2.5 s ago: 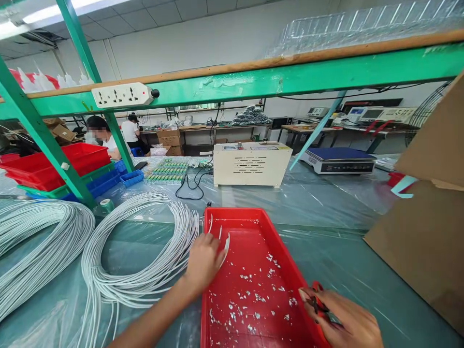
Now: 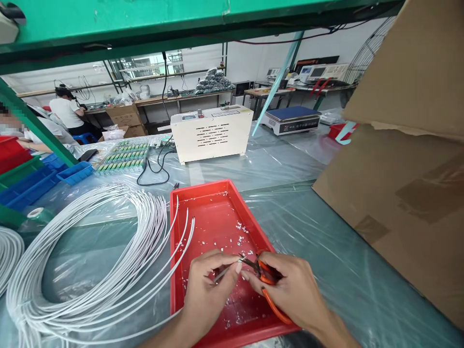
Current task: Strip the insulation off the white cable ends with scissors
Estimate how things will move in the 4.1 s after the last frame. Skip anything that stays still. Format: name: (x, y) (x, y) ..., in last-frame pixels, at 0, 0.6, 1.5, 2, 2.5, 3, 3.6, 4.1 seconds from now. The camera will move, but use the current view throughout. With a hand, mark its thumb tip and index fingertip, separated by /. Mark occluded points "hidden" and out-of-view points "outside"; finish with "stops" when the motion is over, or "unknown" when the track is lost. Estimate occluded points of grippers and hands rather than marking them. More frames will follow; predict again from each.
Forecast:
orange-handled scissors: (264, 280) (264, 280) (262, 278) (276, 277) (271, 290) (255, 305) (252, 306) (251, 304)
single white cable: (175, 314) (175, 313) (177, 306) (181, 310) (200, 268) (184, 234) stops
left hand: (242, 265)/(248, 263) (242, 266)/(246, 273) (234, 265)/(243, 261) (242, 274)/(252, 270) (240, 263)/(253, 283) (220, 246)/(224, 264) (219, 247)/(222, 268) (219, 250)/(221, 270)
right hand: (246, 270)/(272, 283) (244, 270)/(274, 283) (241, 273)/(272, 284) (246, 270)/(253, 271) (259, 282)/(248, 283) (261, 320)/(242, 324) (251, 298)/(247, 345) (249, 292)/(245, 339)

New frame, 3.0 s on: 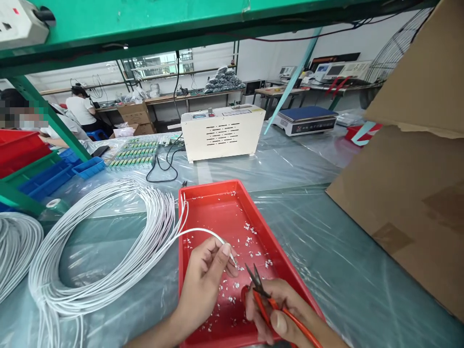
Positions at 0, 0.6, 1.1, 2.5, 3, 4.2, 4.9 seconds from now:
orange-handled scissors: (267, 304) (263, 304) (262, 303) (274, 284) (273, 280) (270, 288) (262, 302)
single white cable: (196, 229) (197, 228) (196, 231) (199, 240) (202, 246) (203, 261) (201, 245)
left hand: (231, 243)/(235, 262) (231, 244)/(234, 265) (231, 247)/(232, 267) (240, 256)/(246, 275) (249, 259)/(264, 276) (250, 265)/(258, 278) (244, 257)/(240, 270)
right hand: (274, 318)/(252, 321) (263, 296)/(256, 342) (260, 291)/(254, 337) (248, 280)/(246, 279) (246, 280)/(257, 290) (271, 279)/(257, 279) (257, 288)/(248, 287)

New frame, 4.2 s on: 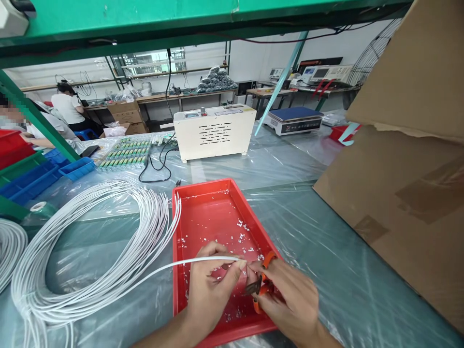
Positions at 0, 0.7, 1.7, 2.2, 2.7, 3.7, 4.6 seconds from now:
orange-handled scissors: (261, 281) (254, 295) (283, 274) (288, 266) (288, 269) (261, 274) (257, 281)
single white cable: (196, 259) (194, 243) (176, 316) outside outside outside outside
single white cable: hidden hidden hidden hidden hidden (153, 319) (163, 313)
left hand: (242, 260)/(249, 273) (236, 253)/(232, 266) (252, 280)/(255, 294) (268, 304)/(268, 330) outside (229, 252)/(235, 251) (236, 267)/(240, 277)
right hand: (261, 273)/(249, 273) (249, 283)/(240, 282) (257, 259)/(265, 275) (268, 248)/(266, 262) (264, 254)/(270, 275) (241, 266)/(260, 277) (239, 270)/(267, 284)

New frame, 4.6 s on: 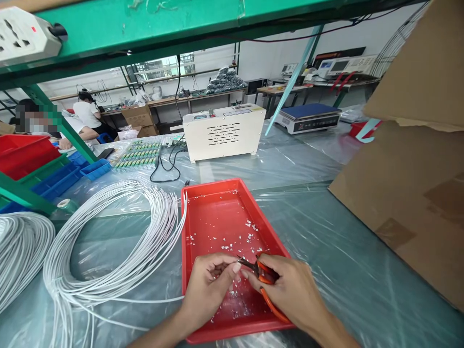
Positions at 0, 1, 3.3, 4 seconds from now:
orange-handled scissors: (264, 278) (264, 280) (245, 310) (245, 307)
single white cable: (173, 300) (172, 303) (184, 238) (183, 240)
left hand: (242, 263)/(246, 273) (242, 271)/(249, 287) (211, 255)/(221, 267) (212, 256)/(223, 267)
right hand: (246, 267)/(274, 282) (250, 270)/(273, 283) (237, 306)/outside (232, 307)/(246, 332)

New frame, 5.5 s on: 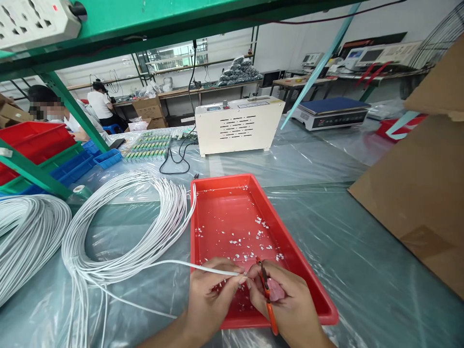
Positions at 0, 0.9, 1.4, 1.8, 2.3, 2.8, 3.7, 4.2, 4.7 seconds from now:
orange-handled scissors: (267, 293) (272, 274) (266, 288) (270, 292) (265, 282) (269, 276) (267, 288) (269, 282) (258, 301)
single white cable: (194, 266) (200, 236) (202, 239) (202, 244) (205, 248) (201, 240) (202, 236) (200, 235) (192, 231)
left hand: (241, 276)/(249, 277) (233, 254)/(241, 261) (238, 260)/(249, 267) (242, 265)/(255, 272) (241, 271)/(256, 278) (237, 260)/(240, 268) (237, 253)/(228, 269) (238, 254)/(231, 270) (228, 251)/(226, 264)
right hand: (252, 277)/(252, 286) (268, 267)/(260, 266) (256, 283)/(250, 286) (253, 286)/(257, 294) (253, 287)/(259, 298) (250, 274)/(254, 278) (258, 282)/(248, 277) (257, 276)/(259, 286) (257, 286)/(261, 330)

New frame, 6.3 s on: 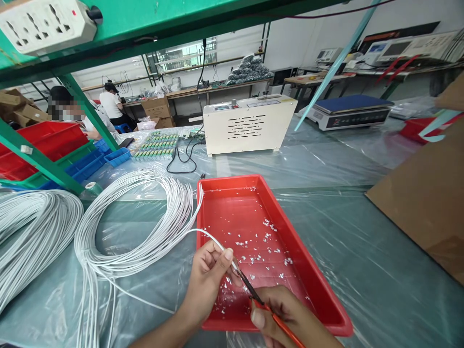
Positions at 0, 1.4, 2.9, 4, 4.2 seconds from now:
orange-handled scissors: (262, 305) (272, 292) (293, 297) (286, 294) (287, 297)
single white cable: (200, 230) (206, 245) (199, 265) (192, 291) (193, 291)
left hand: (232, 249)/(230, 264) (252, 268)/(250, 283) (258, 277)/(264, 277) (263, 276)/(277, 294) (262, 279)/(273, 298)
right hand: (247, 309)/(263, 325) (269, 292)/(270, 300) (271, 276)/(270, 283) (272, 280)/(267, 295) (272, 283)/(271, 301)

